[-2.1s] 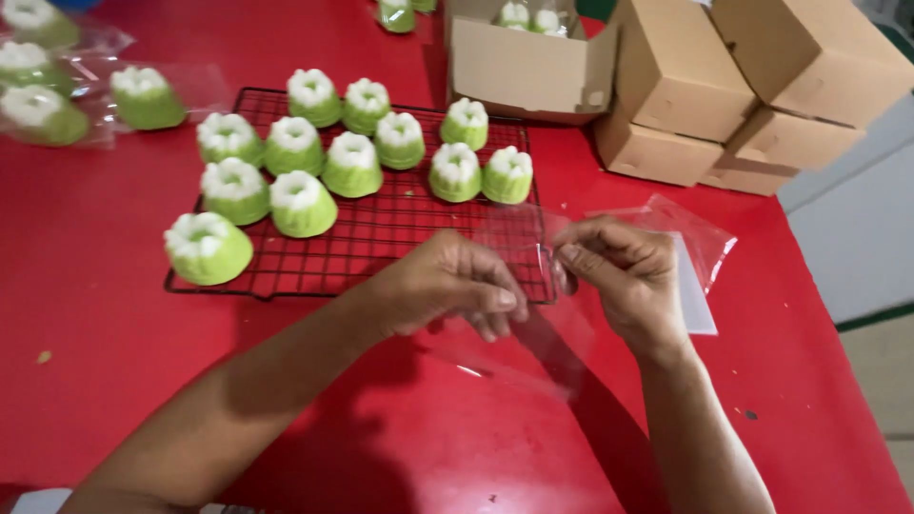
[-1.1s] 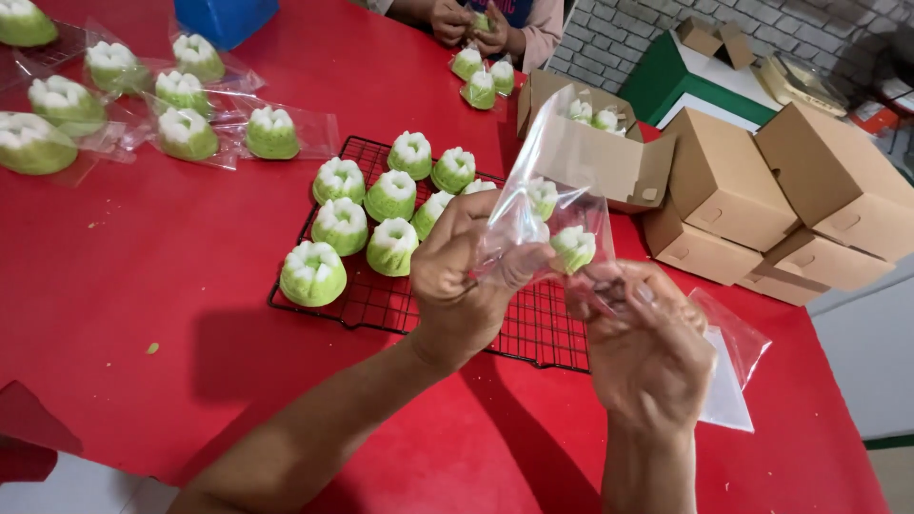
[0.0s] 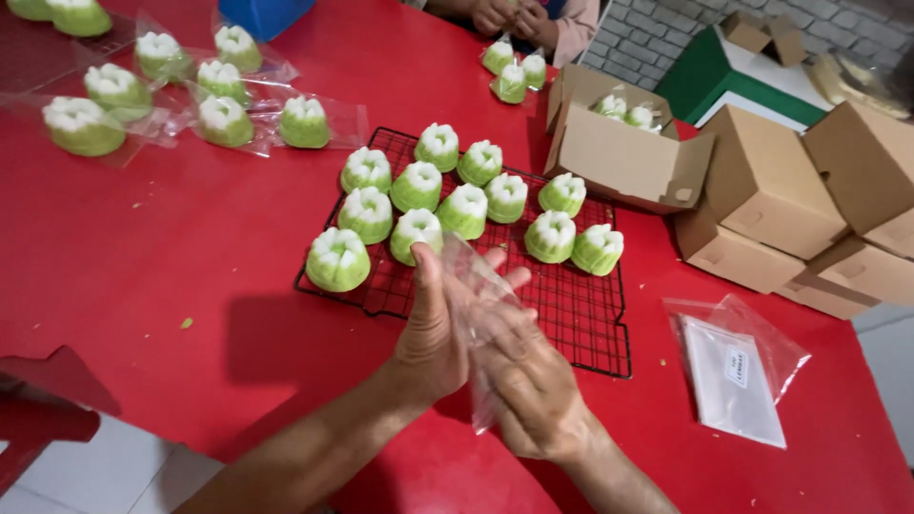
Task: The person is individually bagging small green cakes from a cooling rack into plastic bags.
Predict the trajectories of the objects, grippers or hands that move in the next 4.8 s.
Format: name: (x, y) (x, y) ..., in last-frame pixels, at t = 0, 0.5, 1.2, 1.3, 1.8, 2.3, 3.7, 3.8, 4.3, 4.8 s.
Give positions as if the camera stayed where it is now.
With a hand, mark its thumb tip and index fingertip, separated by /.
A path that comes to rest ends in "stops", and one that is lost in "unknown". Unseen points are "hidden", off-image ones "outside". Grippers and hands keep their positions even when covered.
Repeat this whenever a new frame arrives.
clear plastic bag: (483, 321) (429, 314) (353, 335) (332, 337) (224, 310) (236, 290) (489, 244) (490, 247) (506, 252) (511, 237)
green cake with white top: (337, 260) (337, 260) (337, 260) (337, 260) (337, 263) (351, 259) (574, 329) (580, 327) (605, 301) (579, 290)
left hand: (412, 259)/(474, 241) (430, 280)/(430, 241) (363, 308)/(354, 266) (318, 301)/(311, 264) (153, 271)/(174, 239) (147, 245)/(186, 214) (433, 204)/(463, 138) (446, 205)/(469, 140) (454, 187)/(487, 135) (493, 189)/(485, 138)
right hand: (490, 385)/(477, 344) (429, 396)/(417, 329) (386, 406)/(350, 377) (370, 420)/(340, 391) (322, 292)/(380, 260) (341, 267)/(368, 250) (565, 371)/(578, 305) (566, 366)/(585, 304) (588, 334)/(607, 282) (549, 326)/(593, 265)

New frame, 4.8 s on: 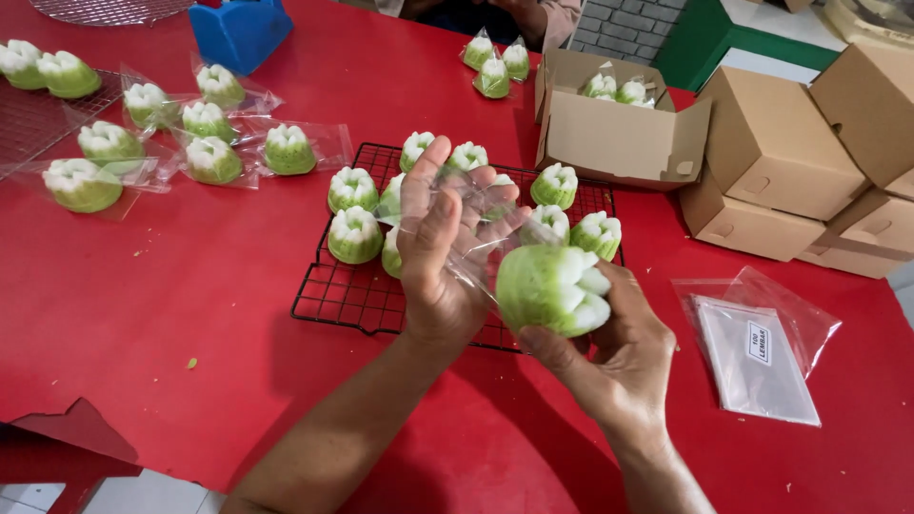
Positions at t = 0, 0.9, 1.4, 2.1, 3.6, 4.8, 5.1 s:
clear plastic bag: (478, 243) (554, 183) (563, 190) (576, 200) (599, 193) (604, 195) (607, 196)
green cake with white top: (551, 290) (606, 249) (597, 251) (592, 236) (601, 232) (618, 227) (620, 226)
left hand: (445, 199)/(444, 143) (581, 291)/(483, 183) (595, 297)/(546, 205) (555, 252)/(561, 203) (576, 239)/(586, 218) (602, 241)/(602, 227) (608, 238)/(613, 226)
right hand: (527, 329)/(570, 259) (602, 278)/(619, 253) (584, 277)/(589, 246) (567, 263)/(599, 230) (566, 266)/(622, 231) (588, 245)/(636, 220) (594, 239)/(634, 219)

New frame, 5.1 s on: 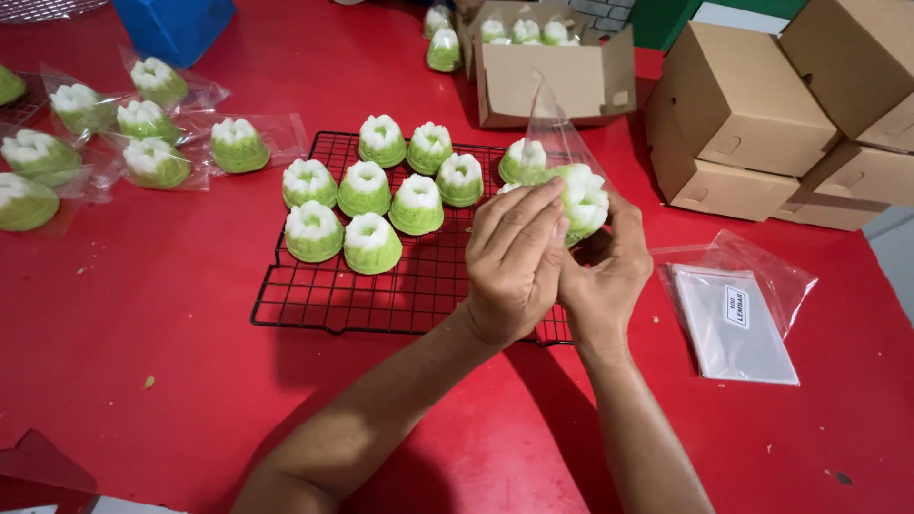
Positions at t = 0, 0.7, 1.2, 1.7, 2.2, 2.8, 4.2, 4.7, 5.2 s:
clear plastic bag: (563, 171) (552, 158) (563, 159) (556, 184) (520, 193) (493, 191) (549, 180) (533, 187) (521, 187)
green cake with white top: (576, 203) (570, 187) (566, 186) (557, 203) (529, 203) (502, 200) (565, 199) (539, 203) (534, 204)
left hand: (563, 217)/(567, 204) (570, 219)/(575, 204) (608, 240)/(606, 224) (480, 148)/(490, 154) (474, 152)/(497, 154) (449, 150)/(489, 144) (543, 248)/(550, 199) (547, 265)/(444, 182) (533, 250)/(522, 189)
right hand: (556, 217)/(595, 193) (565, 220)/(604, 192) (584, 223)/(577, 214) (595, 212)/(584, 243) (539, 234)/(559, 192) (501, 250)/(549, 193) (550, 226)/(561, 195) (539, 234)/(546, 185) (514, 245)/(557, 196)

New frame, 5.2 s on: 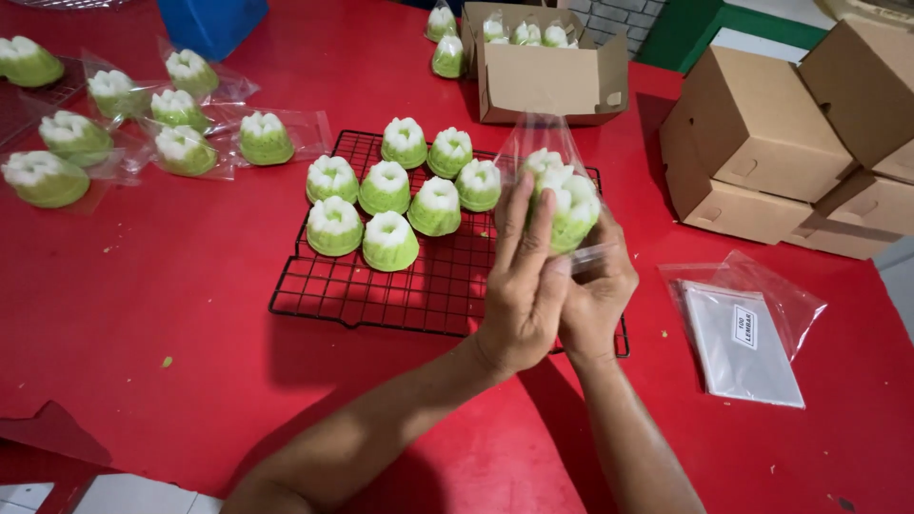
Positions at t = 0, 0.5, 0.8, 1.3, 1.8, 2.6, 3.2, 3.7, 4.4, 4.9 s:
clear plastic bag: (551, 193) (552, 189) (553, 188) (547, 185) (561, 186) (526, 219) (531, 216) (475, 216) (216, 142) (263, 137)
green cake with white top: (563, 210) (557, 203) (556, 203) (550, 197) (562, 194) (514, 208) (527, 210) (466, 195) (208, 133) (254, 132)
left hand: (561, 255)/(556, 194) (575, 277)/(592, 232) (576, 284)/(592, 236) (572, 283)/(587, 228) (585, 287)/(604, 236) (446, 195)/(461, 167) (498, 166)/(486, 155) (505, 193)/(427, 179) (196, 131)/(183, 158) (252, 101)/(244, 120)
right hand: (538, 249)/(583, 205) (542, 247)/(594, 197) (548, 249)/(596, 194) (544, 247)/(587, 193) (550, 236)/(604, 195) (520, 250)/(568, 202) (512, 247)/(558, 194) (476, 275)/(504, 221) (612, 238)/(621, 215) (756, 281)/(764, 269)

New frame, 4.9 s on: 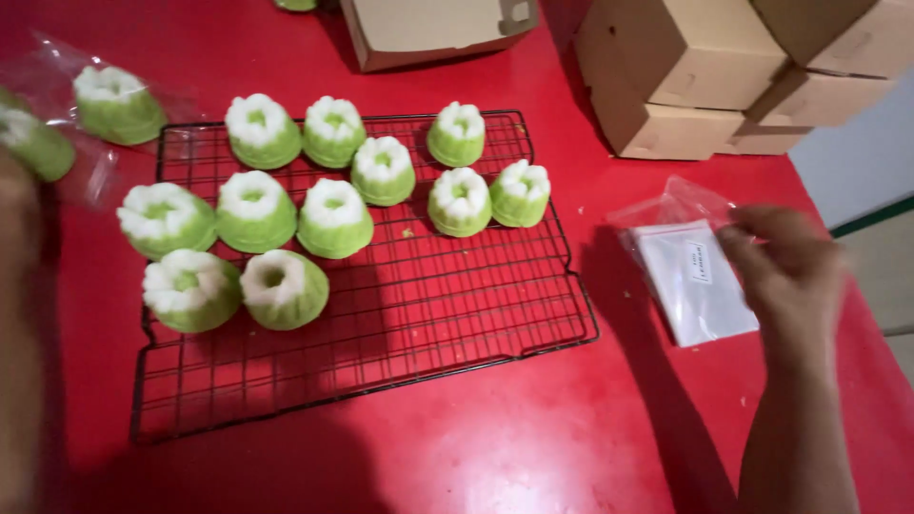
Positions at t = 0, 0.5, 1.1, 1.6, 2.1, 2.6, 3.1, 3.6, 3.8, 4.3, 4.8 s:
clear plastic bag: (50, 150) (29, 153) stops
clear plastic bag: hidden hidden hidden (630, 237) (552, 352) (488, 360) (492, 337) (509, 400) (517, 412) (547, 462) (552, 446)
left hand: (1, 100)/(4, 130) (134, 170)/(131, 151) (473, 289)/(490, 285) (511, 334)/(518, 345) (526, 322)/(525, 313) (491, 371)/(494, 354) (489, 385)/(438, 427) (483, 405)/(440, 456) (487, 415)/(448, 468) (527, 457)/(473, 486) (513, 483)/(450, 485)
right hand: (723, 234)/(729, 218) (636, 227)/(649, 208) (702, 190)/(699, 200) (611, 212)/(608, 211) (596, 270)/(589, 272) (519, 333)/(516, 299) (597, 434)/(614, 421) (577, 448)/(570, 458) (570, 441)/(574, 439) (601, 456)/(603, 459) (580, 449)/(570, 443)

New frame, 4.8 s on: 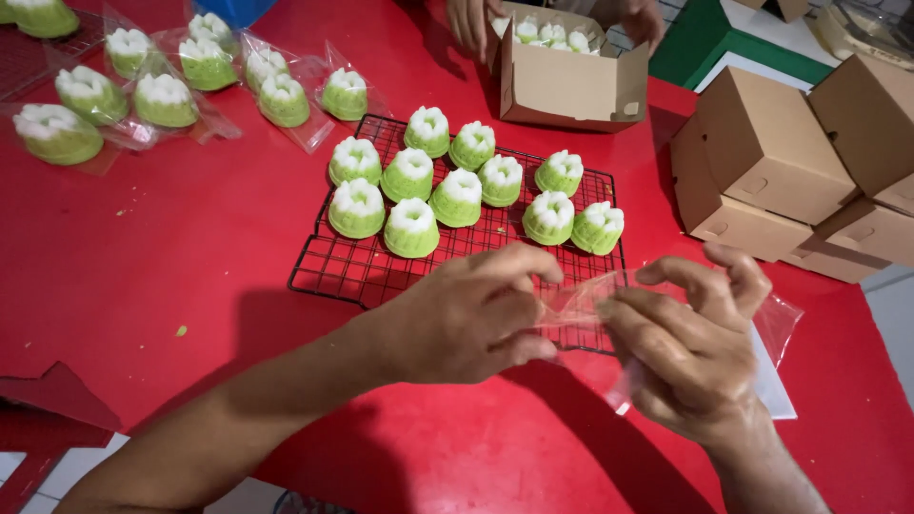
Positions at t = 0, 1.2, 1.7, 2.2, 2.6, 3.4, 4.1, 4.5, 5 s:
clear plastic bag: (593, 317) (473, 275) (455, 290) (451, 292) (442, 284) (454, 195) (449, 199) (458, 202) (409, 180)
green cake with white top: (597, 228) (597, 228) (597, 228) (597, 228) (597, 228) (598, 229) (564, 276) (553, 267) (571, 267)
left hand: (557, 342)/(520, 318) (460, 260)/(420, 211) (467, 249)/(438, 213) (455, 250)/(428, 229) (411, 224)/(405, 208) (416, 122)/(433, 118) (405, 156)/(416, 96) (422, 173)/(421, 102) (377, 168)/(381, 76)
right hand: (610, 323)/(604, 325) (502, 352)/(474, 284) (463, 375)/(438, 316) (429, 398)/(426, 315) (459, 402)/(448, 330) (581, 245)/(614, 231) (590, 316)/(567, 276) (564, 306)/(554, 283) (589, 312)/(576, 278)

